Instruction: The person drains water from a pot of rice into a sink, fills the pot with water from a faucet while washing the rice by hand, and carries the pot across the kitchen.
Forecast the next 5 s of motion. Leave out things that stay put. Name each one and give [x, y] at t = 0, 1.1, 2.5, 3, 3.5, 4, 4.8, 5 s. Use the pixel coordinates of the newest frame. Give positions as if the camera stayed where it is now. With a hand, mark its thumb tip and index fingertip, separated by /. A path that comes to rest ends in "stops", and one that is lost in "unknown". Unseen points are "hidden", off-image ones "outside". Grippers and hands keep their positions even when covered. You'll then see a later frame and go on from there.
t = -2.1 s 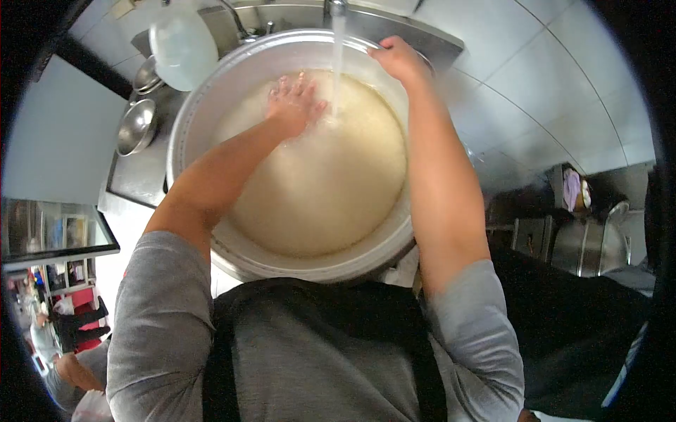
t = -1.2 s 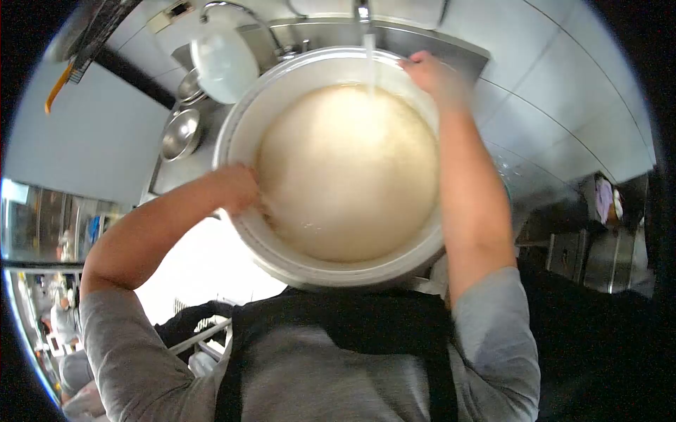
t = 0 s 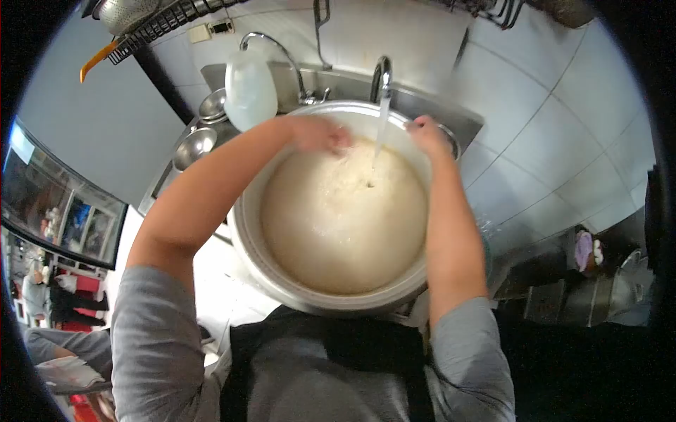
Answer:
large metal rice pot: [343, 208] [334, 210] [327, 209] [322, 209] [315, 207] [305, 204] [319, 202] [316, 201]
left hand: [331, 162]/[342, 148] [254, 162]/[251, 155] [252, 170]/[248, 153] [254, 168]/[249, 152] [252, 165]/[250, 151] [242, 155]/[250, 160] [238, 145]/[253, 151] [241, 146]/[254, 153]
right hand: [406, 125]/[417, 124] [284, 158]/[276, 164] [406, 162]/[407, 167] [389, 146]/[386, 158] [321, 280]/[351, 280] [365, 142]/[354, 144] [227, 203]/[237, 207] [296, 290]/[314, 284]

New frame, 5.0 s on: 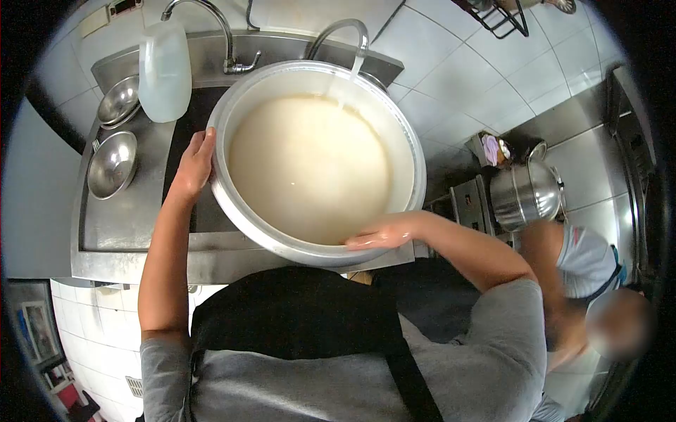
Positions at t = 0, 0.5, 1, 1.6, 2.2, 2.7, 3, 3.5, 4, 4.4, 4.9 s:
large metal rice pot: [316, 162] [314, 159] [318, 163] [320, 160] [323, 161] [321, 161] [321, 161] [321, 163] [330, 160] stops
left hand: [211, 127]/[216, 134] [221, 131]/[212, 135] [228, 142]/[210, 134] [220, 158]/[214, 132] [225, 161]/[218, 134] [221, 160]/[217, 133] [222, 160]/[216, 132] [226, 162]/[217, 134] [234, 152]/[226, 128] [235, 154]/[226, 130] [230, 161]/[223, 131]
right hand: [351, 249]/[342, 240] [335, 98]/[334, 97] [343, 100]/[343, 109] [364, 145]/[365, 145] [362, 143]/[365, 144] [330, 153]/[334, 149] [334, 121]/[339, 120] [341, 121]/[343, 120] [317, 119]/[319, 140] [294, 148]/[301, 158] [282, 173]/[283, 165]

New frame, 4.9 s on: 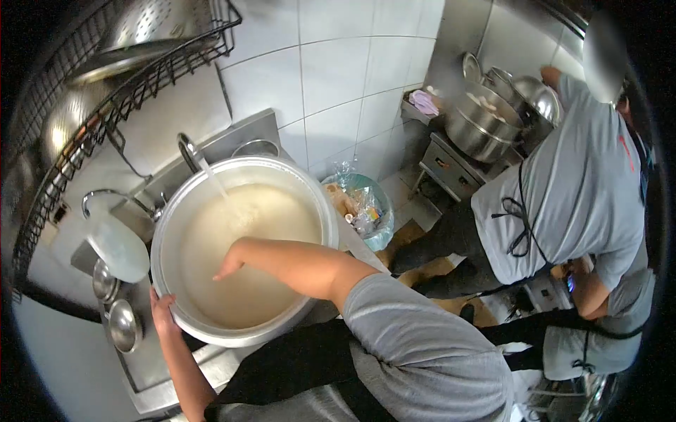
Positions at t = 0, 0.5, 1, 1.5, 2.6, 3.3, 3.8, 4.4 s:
large metal rice pot: [244, 251] [243, 251] [246, 253] [242, 256] [238, 257] [237, 256] [240, 253] [228, 266]

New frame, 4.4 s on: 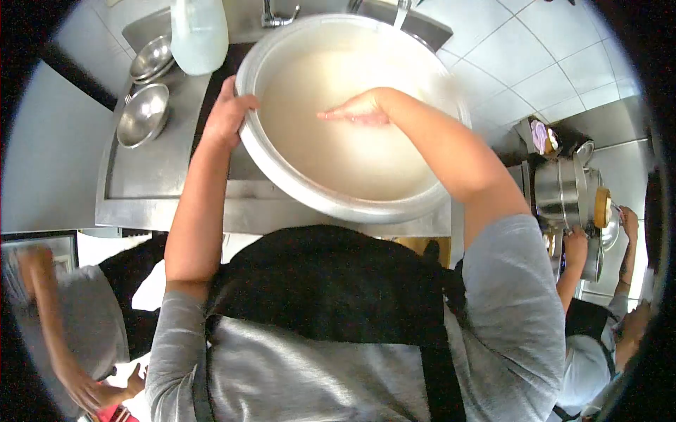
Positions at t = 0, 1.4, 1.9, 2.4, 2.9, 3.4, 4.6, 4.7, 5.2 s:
large metal rice pot: [352, 118] [355, 116] [351, 119] [351, 116] [353, 117] [352, 116] [352, 104] [351, 107] [267, 136]
left hand: [257, 101]/[248, 78] [258, 102]/[250, 78] [256, 103]/[250, 80] [257, 102]/[250, 79] [256, 103]/[248, 79] [256, 103]/[248, 80] [256, 101]/[249, 78] [256, 97]/[248, 78] [150, 173]/[144, 153]

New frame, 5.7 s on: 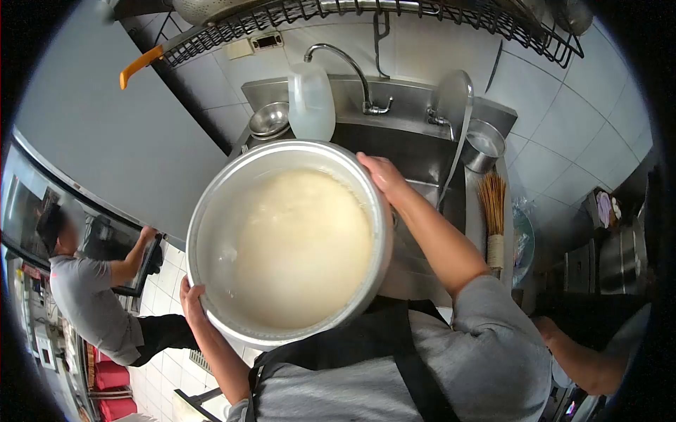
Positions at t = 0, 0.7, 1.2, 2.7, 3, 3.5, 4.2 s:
large metal rice pot: [289, 243] [268, 255] [264, 259] [160, 348] [131, 335] [109, 332] [96, 322]
left hand: [200, 287]/[198, 273] [192, 305]/[189, 294] [191, 304]/[186, 294] [153, 393]/[148, 390] [137, 385]/[134, 383] [113, 374]/[113, 375] [101, 358]/[101, 360]
right hand: [357, 155]/[348, 167] [467, 134]/[458, 136] [418, 186]/[415, 187] [167, 280]/[162, 272] [129, 275]/[127, 271] [104, 282]/[104, 280] [90, 280]/[90, 280]

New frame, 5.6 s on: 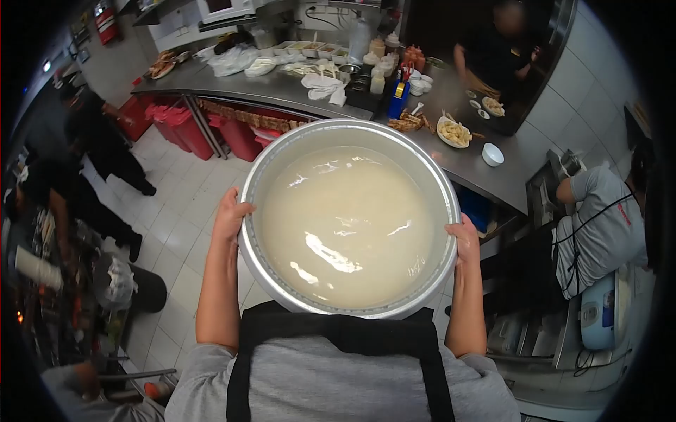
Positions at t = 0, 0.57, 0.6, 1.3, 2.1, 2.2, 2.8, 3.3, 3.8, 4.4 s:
large metal rice pot: [349, 219] [401, 156] [402, 154] [407, 137] [403, 137] [403, 138] [400, 133] stops
left hand: [250, 207]/[250, 193] [329, 139]/[328, 131] [332, 137]/[331, 129] [348, 108]/[349, 112] [347, 132]/[349, 139] [349, 133]/[349, 140] [353, 143]/[348, 140] [358, 143]/[349, 143] stops
right hand: [449, 226]/[448, 211] [471, 175]/[471, 168] [472, 172]/[472, 165] [480, 154]/[482, 150] [483, 155]/[483, 152] [486, 158]/[484, 156] [449, 190]/[437, 196] [441, 191]/[429, 196] [443, 188]/[430, 195] [442, 184]/[428, 192]

